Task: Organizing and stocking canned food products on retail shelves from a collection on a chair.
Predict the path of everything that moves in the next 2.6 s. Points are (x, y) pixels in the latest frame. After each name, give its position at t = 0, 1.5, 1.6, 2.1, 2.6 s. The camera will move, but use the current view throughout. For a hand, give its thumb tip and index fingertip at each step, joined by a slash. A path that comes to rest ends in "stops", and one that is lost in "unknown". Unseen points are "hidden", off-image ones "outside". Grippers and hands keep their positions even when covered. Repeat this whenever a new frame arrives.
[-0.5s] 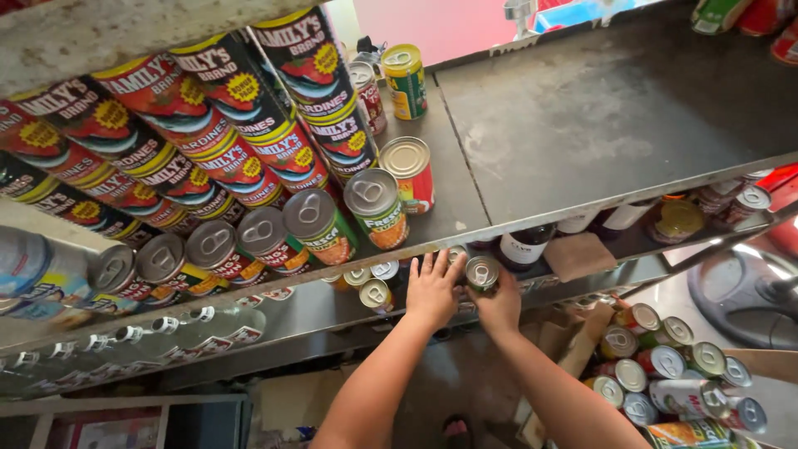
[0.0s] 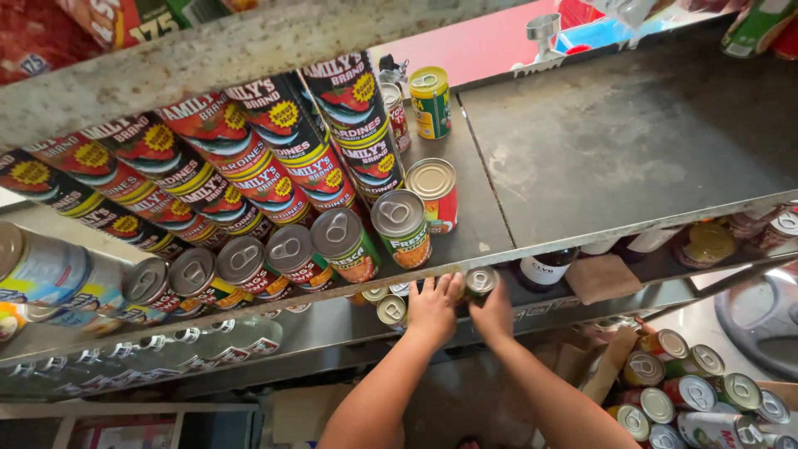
small green pull-tab can: (481, 284) outside outside hidden hidden
small pull-tab can: (454, 287) outside outside hidden hidden
left hand: (451, 304)/(457, 273) outside outside outside outside
right hand: (469, 297)/(497, 269) outside outside outside outside

